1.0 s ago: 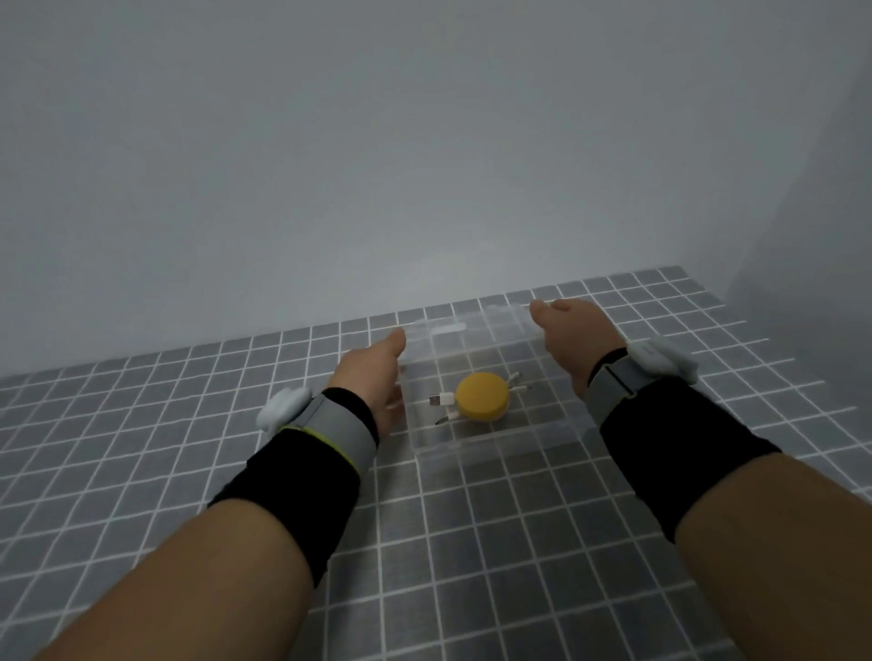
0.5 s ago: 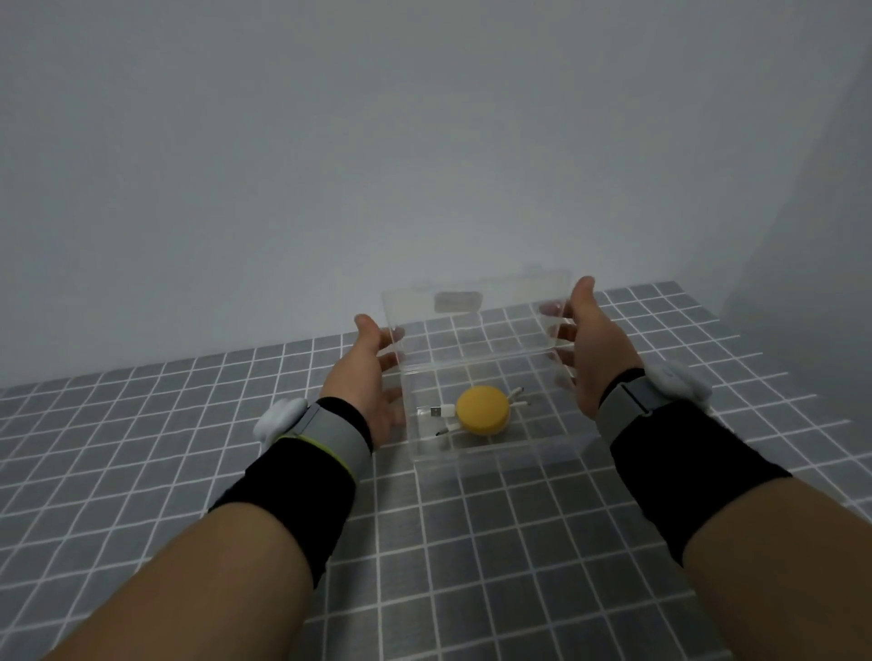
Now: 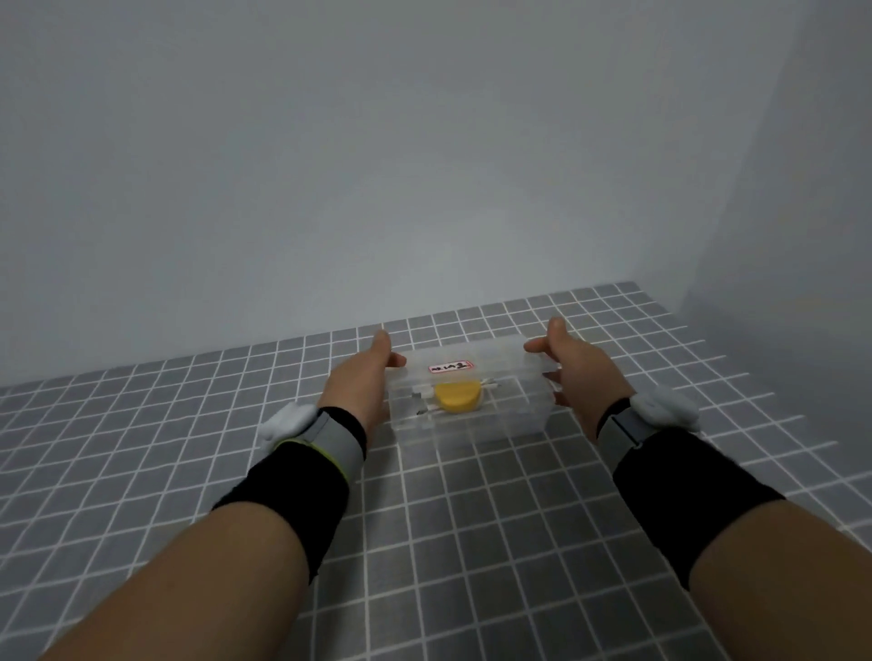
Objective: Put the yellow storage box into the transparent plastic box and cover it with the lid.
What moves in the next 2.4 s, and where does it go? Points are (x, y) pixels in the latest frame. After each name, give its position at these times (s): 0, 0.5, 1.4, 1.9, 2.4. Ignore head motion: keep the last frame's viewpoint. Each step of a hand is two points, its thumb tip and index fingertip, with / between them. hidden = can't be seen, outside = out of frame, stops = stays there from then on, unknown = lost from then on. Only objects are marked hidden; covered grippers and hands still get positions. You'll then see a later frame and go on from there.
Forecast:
transparent plastic box with hinged lid: (470, 394) (466, 398) (430, 377) (309, 346) (299, 338)
left hand: (384, 327)/(411, 360) (445, 418)/(413, 393) (398, 403)/(359, 371) (279, 363)/(254, 349) (265, 352)/(232, 337)
right hand: (554, 310)/(521, 349) (514, 409)/(526, 371) (474, 389)/(497, 371) (344, 349)/(369, 341) (328, 342)/(354, 334)

